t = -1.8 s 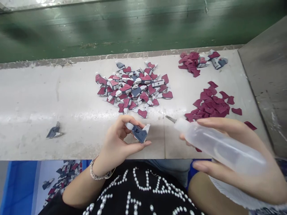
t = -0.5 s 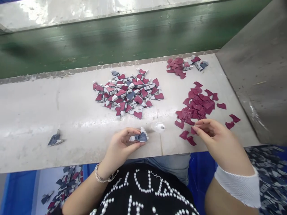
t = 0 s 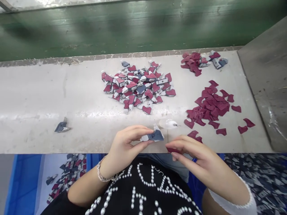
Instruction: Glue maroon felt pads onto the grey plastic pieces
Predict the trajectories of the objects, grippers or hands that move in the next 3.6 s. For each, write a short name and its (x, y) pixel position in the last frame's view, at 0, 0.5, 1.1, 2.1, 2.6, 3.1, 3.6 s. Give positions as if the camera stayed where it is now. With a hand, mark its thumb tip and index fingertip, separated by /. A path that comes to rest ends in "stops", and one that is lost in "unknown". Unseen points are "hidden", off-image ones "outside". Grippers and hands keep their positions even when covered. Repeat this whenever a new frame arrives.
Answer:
grey plastic piece: (154, 136) (146, 131) (153, 137) (153, 147) (153, 151) (155, 151) (156, 149)
maroon felt pad: (173, 150) (161, 157) (155, 143) (153, 153) (155, 156) stops
left hand: (151, 142)/(155, 133) (148, 140)/(144, 131) (153, 146)/(151, 138) (156, 159)/(153, 151) (156, 165)/(153, 154) (156, 165)/(155, 155) (155, 161)/(155, 153)
right hand: (173, 151)/(165, 149) (164, 153)/(161, 157) (161, 143)/(160, 144) (156, 145)/(158, 153) (161, 150)/(157, 155) (161, 152)/(159, 157) (160, 151)/(154, 152)

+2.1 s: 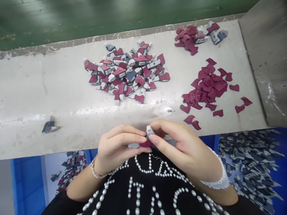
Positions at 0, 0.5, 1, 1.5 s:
left hand: (150, 149)/(146, 141) (150, 156)/(146, 144) (150, 155)/(148, 145) (149, 151)/(147, 144)
right hand: (149, 135)/(151, 143) (154, 140)/(150, 146) stops

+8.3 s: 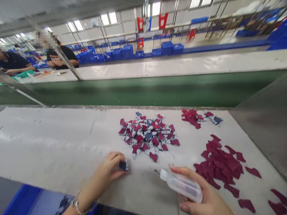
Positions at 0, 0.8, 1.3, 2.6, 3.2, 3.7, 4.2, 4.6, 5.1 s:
translucent glue bottle: (182, 185) (188, 197) (179, 201) (181, 207) outside outside outside outside (174, 171)
grey plastic piece: (124, 165) (148, 177) (151, 186) (152, 190) (155, 192) (153, 188) (152, 188) (151, 186) (148, 184)
left hand: (124, 171)/(124, 165) (158, 190)/(149, 170) (157, 201)/(152, 179) (158, 203)/(154, 182) (159, 203)/(156, 182) (160, 199)/(154, 179) (160, 200)/(153, 179) (160, 201)/(151, 178) (158, 205)/(148, 177)
right hand: (179, 205)/(171, 173) (168, 199)/(176, 190) (160, 199)/(173, 200) (159, 207)/(170, 205) outside/(173, 210) outside/(176, 209) (167, 208)/(175, 199) outside/(180, 202) (170, 175)/(172, 166)

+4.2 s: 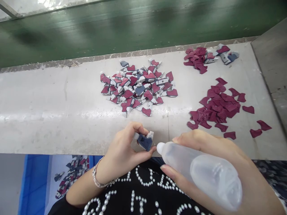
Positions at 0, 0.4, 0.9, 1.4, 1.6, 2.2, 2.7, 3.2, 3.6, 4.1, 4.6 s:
translucent glue bottle: (200, 172) (221, 177) (169, 121) stops
grey plastic piece: (144, 140) (142, 139) (139, 138) (148, 144) (149, 144) (151, 139) (156, 144) (160, 151) (160, 157) (160, 155) (163, 160)
maroon felt pad: hidden hidden hidden (198, 137) (199, 137) (172, 154) (162, 151) (163, 154) (164, 162) (161, 162) (162, 169)
left hand: (152, 148)/(144, 133) (153, 149)/(142, 133) (150, 152)/(139, 132) (150, 151)/(149, 140) (153, 152)/(150, 142) (158, 146)/(148, 139) (159, 151)/(156, 145) (163, 161)/(160, 154) (164, 169)/(161, 160) (164, 167)/(160, 159) (163, 174)/(161, 166)
right hand: (161, 163)/(172, 153) (167, 174)/(179, 156) (164, 125)/(168, 117) (201, 139)/(194, 131) (197, 137)/(193, 135) (177, 154)/(172, 159) (167, 149)/(169, 151) (165, 154)/(170, 146) (167, 154)/(161, 155) (168, 156)/(160, 151) (170, 165)/(161, 161)

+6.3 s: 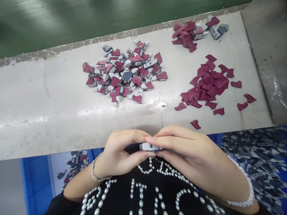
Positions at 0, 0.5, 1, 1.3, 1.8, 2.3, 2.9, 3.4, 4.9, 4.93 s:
pile of grey and maroon pieces: (124, 73) (124, 73) (124, 73) (124, 73) (124, 73) (124, 73) (124, 73) (124, 73) (128, 80) (126, 80)
left hand: (154, 154)/(156, 145) (152, 151)/(156, 141) (148, 147)/(154, 139) (146, 145)/(154, 138) (151, 147)/(159, 137) (156, 154)/(160, 141) (154, 151)/(156, 143) (151, 149)/(152, 144) (133, 99)/(122, 75) (132, 99)/(120, 76)
right hand: (161, 147)/(143, 142) (159, 147)/(151, 146) (158, 146)/(148, 140) (156, 145)/(147, 140) (162, 144)/(153, 143) (162, 148)/(153, 148) (164, 147)/(154, 147) (155, 148)/(152, 149) unknown

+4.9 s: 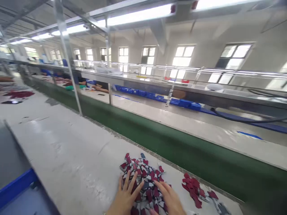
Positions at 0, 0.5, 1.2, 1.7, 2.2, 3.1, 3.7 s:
pile of grey and maroon pieces: (143, 184) (136, 183) (74, 175) (35, 199) outside outside outside
left hand: (138, 208)/(142, 179) outside/(128, 177) (83, 188)/(68, 170) (16, 200)/(20, 195) outside (27, 190)/(17, 188) (92, 154)/(92, 146)
right hand: (150, 198)/(154, 179) (141, 171)/(137, 167) (75, 169)/(71, 164) (34, 189)/(40, 178) outside (134, 185)/(146, 177) (141, 169)/(146, 162)

